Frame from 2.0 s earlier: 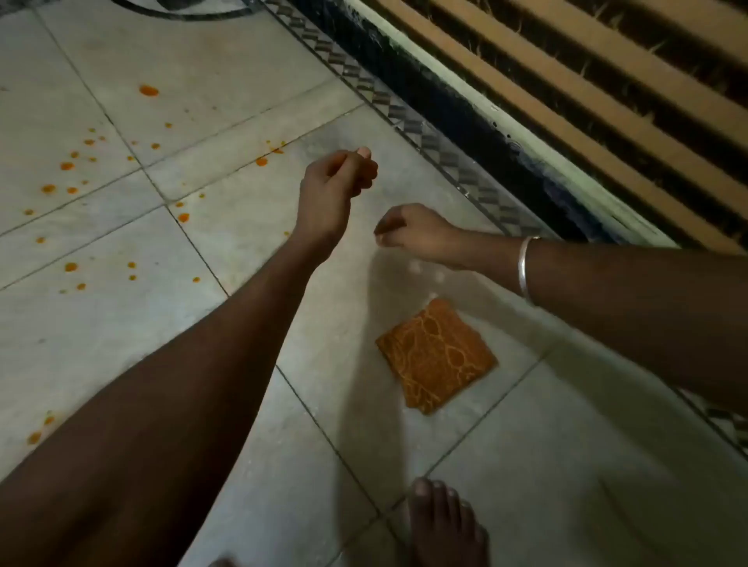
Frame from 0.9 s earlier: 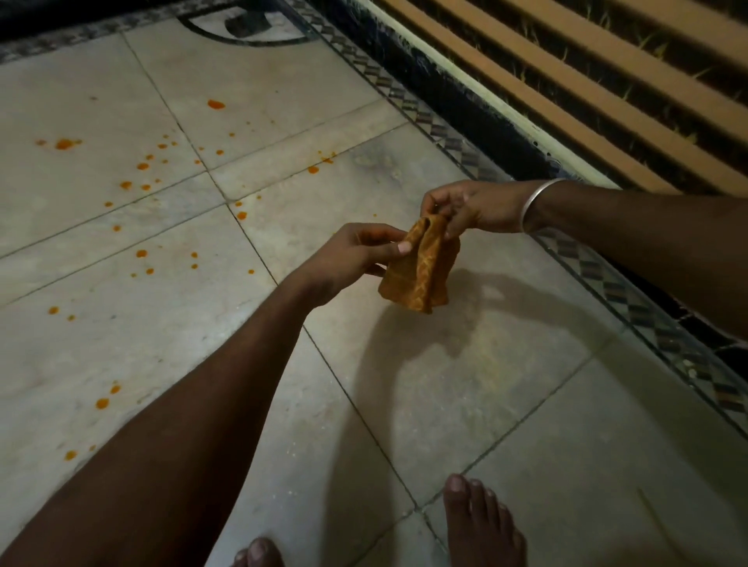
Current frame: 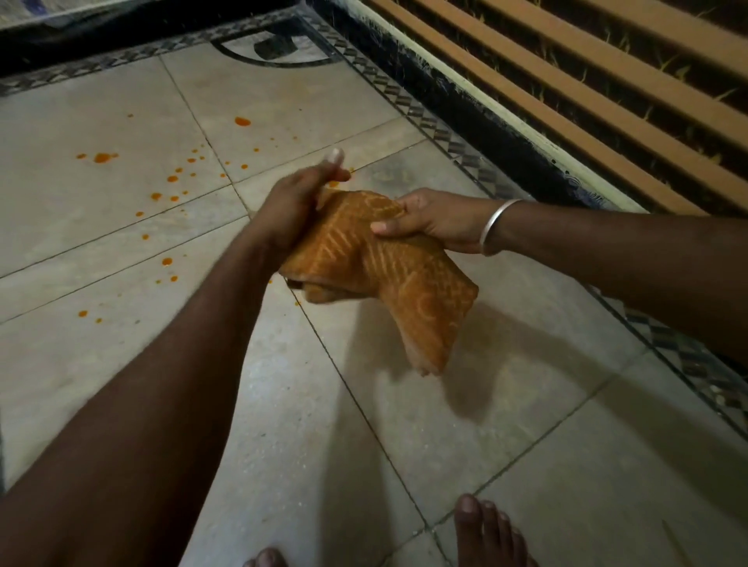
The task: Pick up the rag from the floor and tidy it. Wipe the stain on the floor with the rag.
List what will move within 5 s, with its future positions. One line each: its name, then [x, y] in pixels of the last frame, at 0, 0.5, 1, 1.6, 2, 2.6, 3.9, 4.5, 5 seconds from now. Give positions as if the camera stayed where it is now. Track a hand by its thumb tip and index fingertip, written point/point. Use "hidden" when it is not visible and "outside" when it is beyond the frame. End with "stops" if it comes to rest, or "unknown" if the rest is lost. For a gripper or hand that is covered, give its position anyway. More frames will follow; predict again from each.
orange patterned rag: [380, 263] [400, 216] [371, 202] [366, 211] [363, 194] [380, 178] [393, 218] [357, 219] [354, 222]
left hand: [343, 156]/[352, 183] [370, 191]/[381, 199] [364, 218]/[353, 171] [337, 192]/[334, 166] [342, 173]/[332, 157] [343, 184]/[359, 169] [414, 238]/[404, 209] [383, 237]/[362, 209] [382, 240]/[361, 211]
right hand: [375, 227]/[368, 233] [403, 154]/[394, 168] [394, 220]/[403, 121] [390, 204]/[377, 151] [382, 185]/[384, 171] [411, 182]/[394, 172] [437, 261]/[449, 232] [434, 264]/[438, 236] [434, 264]/[438, 238]

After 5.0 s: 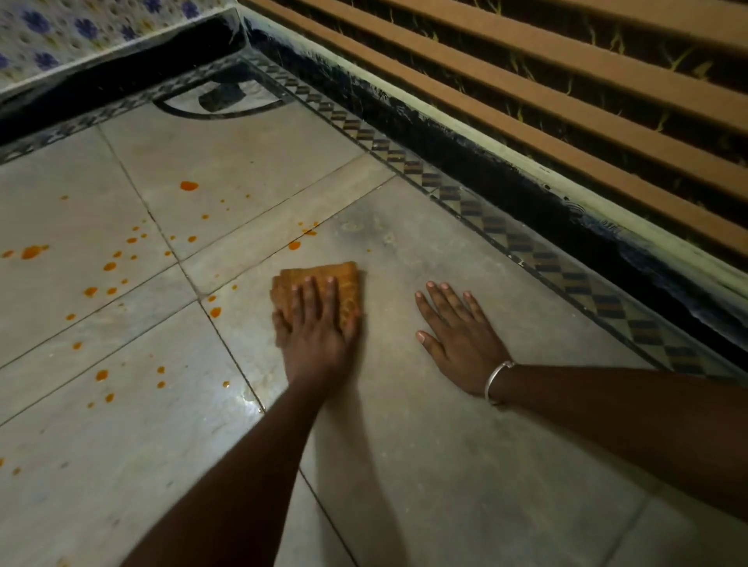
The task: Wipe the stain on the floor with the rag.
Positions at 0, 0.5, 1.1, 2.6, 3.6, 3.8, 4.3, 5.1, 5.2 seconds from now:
orange patterned rag: [318, 298] [329, 409] [348, 373] [346, 299] [336, 221] [365, 260] [382, 228] [335, 223] [350, 242]
left hand: [356, 313]/[328, 278] [387, 426]/[338, 391] [319, 348]/[303, 341] [343, 296]/[328, 289] [327, 236]/[338, 225] [371, 292]/[379, 264] [398, 239]/[388, 213] [359, 232]/[340, 210] [377, 254]/[351, 231]
right hand: [423, 332]/[424, 295] [418, 329]/[420, 291] [415, 328]/[417, 296] [413, 273]/[418, 235] [401, 228]/[394, 202] [415, 242]/[418, 211] [422, 250]/[435, 221] stops

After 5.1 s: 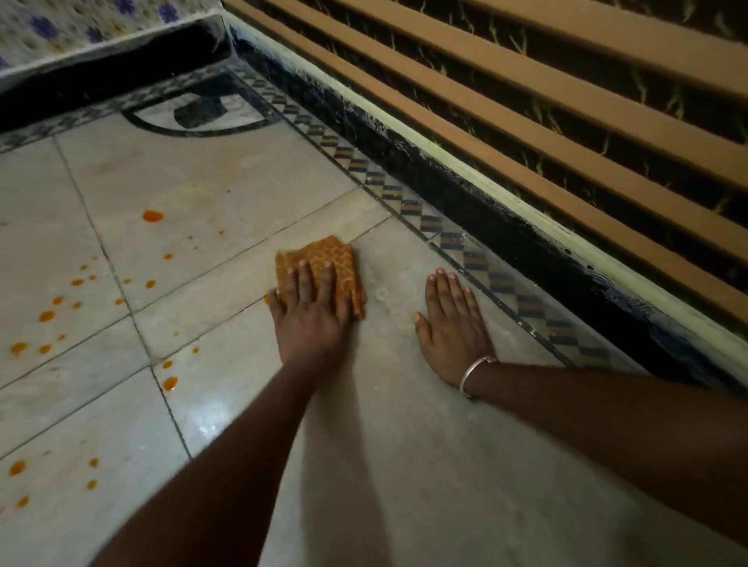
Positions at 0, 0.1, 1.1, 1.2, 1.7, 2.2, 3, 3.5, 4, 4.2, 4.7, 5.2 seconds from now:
orange patterned rag: [319, 278] [335, 306] [304, 292] [270, 278] [287, 342] [208, 368] [198, 366] [176, 388] [171, 343] [159, 368] [126, 474] [144, 468]
left hand: [347, 291]/[326, 261] [367, 324]/[338, 289] [340, 309]/[308, 273] [306, 292]/[275, 263] [277, 348]/[273, 361] [166, 357]/[137, 334] [254, 350]/[222, 321] [226, 361]/[179, 341] [222, 353]/[175, 324] [200, 377]/[186, 367] [55, 469]/[73, 484] [180, 450]/[155, 406]
right hand: [420, 315]/[435, 278] [420, 315]/[435, 278] [367, 335]/[368, 290] [358, 337]/[360, 295] [357, 332]/[359, 290] [285, 343]/[288, 301] [278, 359]/[273, 318] [279, 359]/[275, 318] [279, 359]/[278, 316] [281, 358]/[276, 315] [254, 423]/[242, 368] [208, 446]/[197, 396]

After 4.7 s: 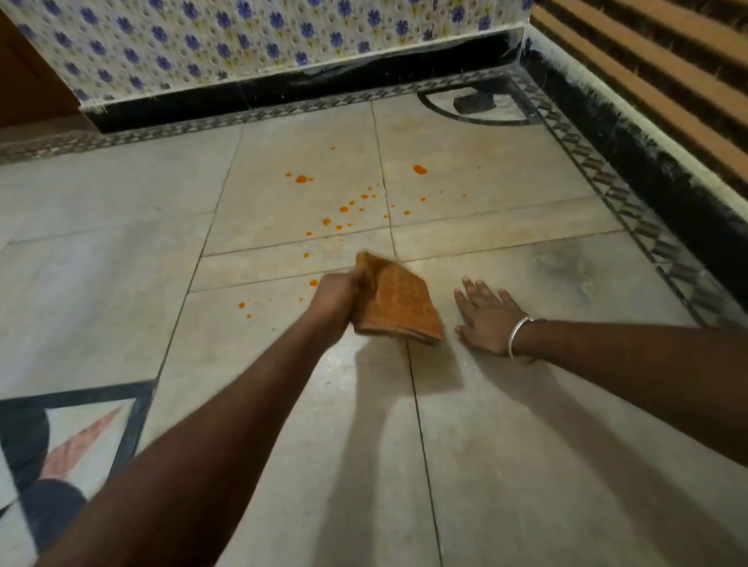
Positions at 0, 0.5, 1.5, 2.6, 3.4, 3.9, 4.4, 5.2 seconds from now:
orange patterned rag: [394, 302] [383, 313] [381, 358] [322, 391] [264, 414] [242, 397] [235, 424] [205, 401]
left hand: [367, 278]/[372, 290] [406, 313]/[400, 281] [405, 356]/[383, 324] [342, 385]/[322, 356] [172, 384]/[187, 394] [287, 379]/[269, 348] [285, 393]/[243, 373] [251, 382]/[214, 360]
right hand: [455, 323]/[457, 286] [426, 319]/[421, 290] [432, 324]/[429, 295] [426, 328]/[423, 293] [340, 345]/[334, 311] [324, 380]/[319, 342] stops

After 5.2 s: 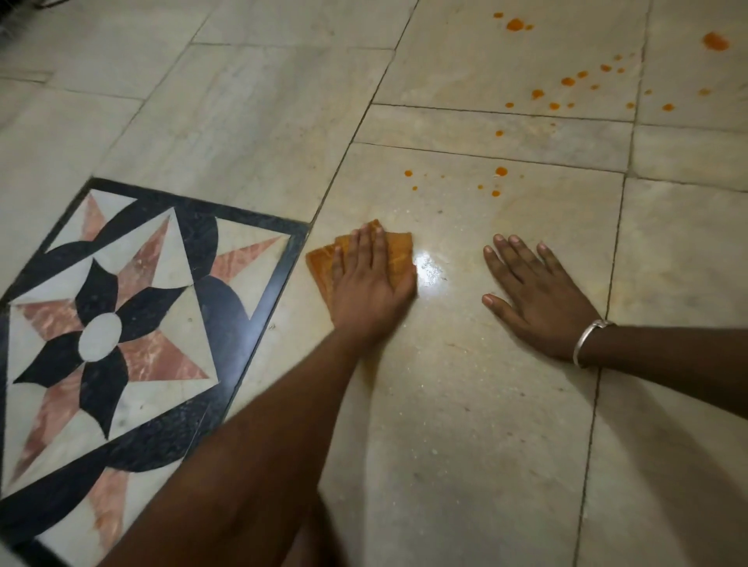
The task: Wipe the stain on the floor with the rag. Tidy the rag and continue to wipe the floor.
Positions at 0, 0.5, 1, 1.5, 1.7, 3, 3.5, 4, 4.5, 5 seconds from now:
orange patterned rag: [360, 267] [316, 356] [504, 286] outside outside [452, 19] [392, 41] [430, 41] [499, 171] [499, 181]
left hand: [411, 265]/[376, 228] [367, 325]/[316, 314] [463, 223]/[501, 236] outside outside outside outside outside/[383, 15] [483, 117]/[456, 118] [537, 184]/[537, 150]
right hand: [491, 295]/[493, 248] [490, 296]/[492, 250] [556, 176]/[530, 220] outside unknown

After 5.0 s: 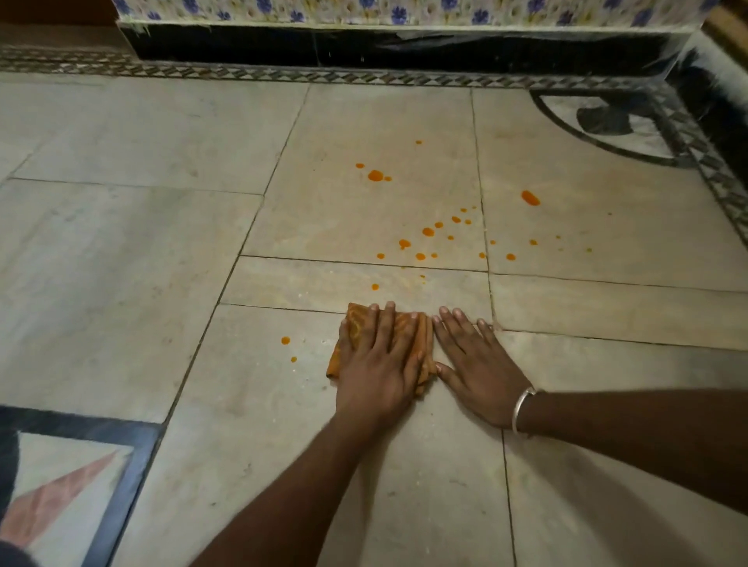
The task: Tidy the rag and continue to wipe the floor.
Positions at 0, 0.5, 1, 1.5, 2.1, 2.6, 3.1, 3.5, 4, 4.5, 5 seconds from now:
orange patterned rag: [381, 348] [394, 379] [379, 391] [354, 381] [371, 426] [299, 383] [244, 330] [301, 345] [281, 381] [187, 379] [315, 455]
left hand: [417, 353]/[411, 312] [432, 378]/[408, 337] [413, 387]/[387, 347] [390, 380]/[363, 338] [395, 426]/[392, 409] [258, 349]/[222, 325] [272, 331]/[248, 299] [338, 348]/[311, 312] [320, 372]/[276, 346] [232, 359]/[179, 344] [322, 413]/[314, 418]
right hand: [439, 362]/[439, 317] [445, 361]/[444, 319] [443, 360]/[443, 319] [444, 361]/[442, 318] [435, 367]/[421, 317] [381, 364]/[368, 316] [365, 378]/[357, 332] [366, 377]/[360, 331] [367, 378]/[361, 330] [367, 378]/[359, 329] [380, 391]/[363, 337]

